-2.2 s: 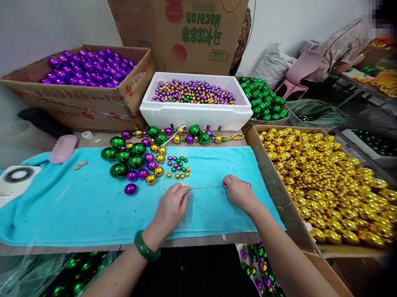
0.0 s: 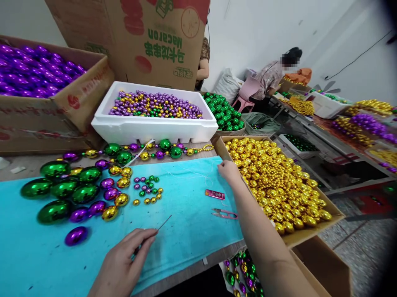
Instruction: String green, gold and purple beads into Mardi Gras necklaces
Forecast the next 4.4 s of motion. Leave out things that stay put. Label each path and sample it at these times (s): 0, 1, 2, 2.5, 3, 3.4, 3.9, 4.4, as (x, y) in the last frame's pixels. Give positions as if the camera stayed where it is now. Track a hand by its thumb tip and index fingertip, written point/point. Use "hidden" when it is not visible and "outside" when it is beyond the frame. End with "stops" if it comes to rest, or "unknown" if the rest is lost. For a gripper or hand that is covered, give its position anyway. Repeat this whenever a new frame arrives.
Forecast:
long beading needle: (163, 224) (155, 210) (146, 222) (148, 222) (149, 222) (149, 224) (151, 224) (145, 222)
thin white thread: (217, 168) (182, 184) (163, 205) (168, 202) (169, 201) (170, 201) (171, 200) (167, 204)
left hand: (155, 241)/(158, 235) (152, 226)/(154, 213) (148, 233)/(153, 225) (149, 234)/(153, 226) (150, 236)/(154, 227) (150, 236)/(154, 228) (152, 237)/(155, 229) (144, 235)/(148, 226)
right hand: (222, 167)/(221, 168) (182, 187)/(184, 188) (154, 231)/(159, 234) (154, 233)/(159, 236) (155, 235)/(158, 240) (157, 233)/(159, 239) (159, 228)/(161, 233) (157, 221)/(157, 221)

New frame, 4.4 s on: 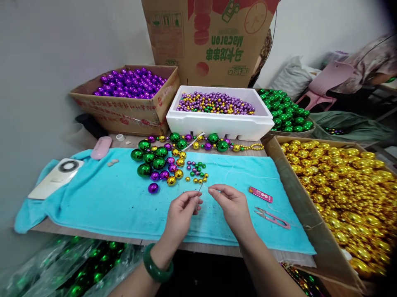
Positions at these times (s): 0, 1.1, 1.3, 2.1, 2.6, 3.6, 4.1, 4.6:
long beading needle: (199, 190) (192, 184) (196, 183) (205, 188) (205, 189) (208, 194) (200, 189) (213, 184)
thin white thread: (222, 177) (211, 226) (207, 246) (210, 206) (209, 206) (219, 181) (250, 177) (224, 179)
left hand: (199, 198)/(200, 194) (195, 190)/(193, 187) (199, 190)/(198, 187) (206, 197)/(208, 194) (205, 198)/(207, 194) (201, 200)/(208, 196) (190, 198)/(201, 188) (198, 197)/(204, 196)

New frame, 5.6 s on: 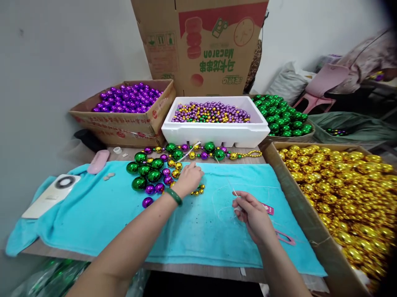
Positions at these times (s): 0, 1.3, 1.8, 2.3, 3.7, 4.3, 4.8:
long beading needle: (232, 189) (213, 204) (208, 203) (199, 206) (203, 213) (202, 210) (203, 209)
thin white thread: (222, 202) (220, 197) (219, 197) (213, 198) (217, 198) (218, 196) (215, 200)
small green bead: hidden hidden (183, 183) (203, 212) (210, 219) (213, 218) (213, 217)
large purple bead: (148, 202) (148, 202) (148, 202) (148, 202) (161, 188) (174, 199) (175, 199)
left hand: (200, 177)/(201, 180) (180, 180)/(182, 173) (183, 186)/(179, 169) (183, 208)/(182, 194) (156, 186)/(164, 187) (174, 202)/(179, 187) (175, 205)/(180, 185)
right hand: (237, 197)/(235, 193) (223, 215)/(222, 216) (218, 214)/(217, 214) (205, 220)/(204, 217) (214, 225)/(214, 226) (214, 222)/(215, 222) (216, 221)/(216, 223)

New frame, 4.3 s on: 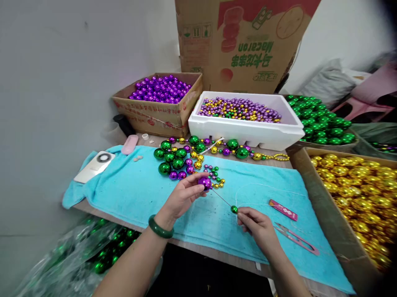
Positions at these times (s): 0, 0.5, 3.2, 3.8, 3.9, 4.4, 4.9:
long beading needle: (224, 200) (225, 199) (233, 178) (241, 177) (241, 176) (231, 182) (221, 190)
thin white thread: (242, 191) (239, 193) (241, 208) (242, 204) (240, 207) (239, 211) (245, 187)
small green bead: (234, 210) (236, 209) (250, 199) (253, 198) (254, 199) (246, 203) (240, 208)
large purple bead: (204, 184) (207, 183) (243, 189) (248, 188) (248, 189) (239, 193) (230, 199)
small gold bead: (204, 181) (204, 181) (204, 181) (204, 181) (204, 181) (205, 178) (205, 173)
right hand: (237, 213)/(235, 214) (239, 212)/(237, 215) (252, 204)/(250, 205) (256, 205)/(254, 204) (256, 205)/(254, 205) (249, 208)/(247, 208) (244, 214)/(241, 214)

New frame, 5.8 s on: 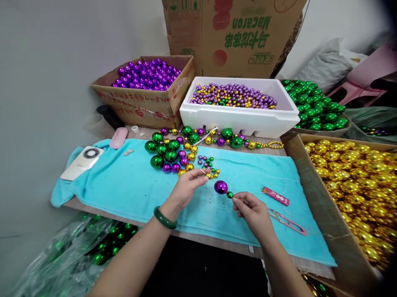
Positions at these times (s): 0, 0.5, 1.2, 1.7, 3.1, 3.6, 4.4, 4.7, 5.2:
long beading needle: (213, 181) (210, 176) (202, 177) (201, 178) hidden hidden hidden (206, 186) (191, 187)
thin white thread: (236, 185) (233, 177) (232, 179) (233, 181) (234, 180) (233, 180) (235, 180) (231, 196) (237, 195)
small green bead: (230, 195) (225, 196) (221, 197) (223, 199) (230, 204) (229, 203) (229, 201) (233, 197) (233, 197)
large purple bead: (221, 187) (218, 187) (212, 188) (214, 191) (222, 200) (221, 198) (218, 196) (221, 193) (224, 193)
small gold bead: (208, 175) (214, 180) (207, 181) (207, 183) (217, 195) (216, 194) (215, 192) stops
extra-large green bead: (157, 162) (157, 162) (158, 162) (173, 168) (202, 188) (202, 186) (202, 186) (199, 183) (205, 188)
left hand: (208, 179)/(210, 171) (197, 175)/(200, 168) (152, 160)/(163, 160) (164, 163)/(176, 164) (199, 197)/(202, 174) (198, 195)/(201, 172) (201, 191)/(203, 171) (192, 177)/(197, 172) (191, 181)/(191, 183)

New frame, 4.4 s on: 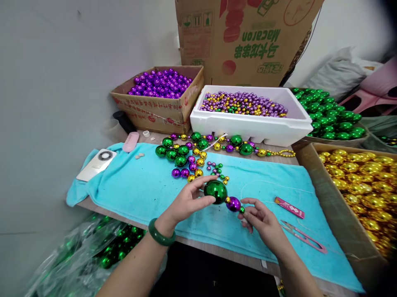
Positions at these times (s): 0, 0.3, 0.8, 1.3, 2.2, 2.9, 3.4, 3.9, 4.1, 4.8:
long beading needle: hidden (218, 193) (202, 193) (196, 188) (192, 186) (173, 172) (167, 168) (164, 172) (169, 170) (190, 170)
thin white thread: (247, 188) (244, 205) (249, 204) (207, 193) (250, 204) (250, 204) (250, 202) (251, 204) (257, 199) (280, 189)
small green bead: (242, 210) (246, 206) (245, 206) (248, 204) (248, 204) (248, 204) (248, 204) (248, 204) (248, 204) (271, 189)
large purple bead: (233, 204) (235, 200) (236, 201) (240, 204) (240, 204) (240, 204) (240, 204) (240, 204) (240, 204) (261, 190)
small gold bead: (228, 200) (225, 196) (227, 197) (226, 198) (224, 200) (224, 200) (224, 200) (224, 200) (224, 200) (250, 190)
extra-large green bead: (215, 192) (211, 190) (215, 194) (214, 198) (211, 197) (207, 195) (207, 193) (204, 197) (208, 196) (228, 188)
left hand: (215, 198)/(216, 177) (204, 182)/(208, 178) (203, 186)/(201, 189) (192, 182)/(191, 184) (197, 184)/(195, 184) (187, 182)/(188, 182) (186, 181)/(186, 182) (183, 183)/(182, 183) (187, 182)/(185, 182) (205, 178)/(204, 179)
right hand: (242, 210)/(241, 205) (245, 210)/(244, 201) (249, 208)/(244, 203) (208, 199)/(206, 191) (253, 202)/(245, 197) (258, 204)/(254, 205) (249, 207)/(246, 201) (253, 202)/(251, 204) (259, 199)/(258, 201) (283, 187)/(283, 190)

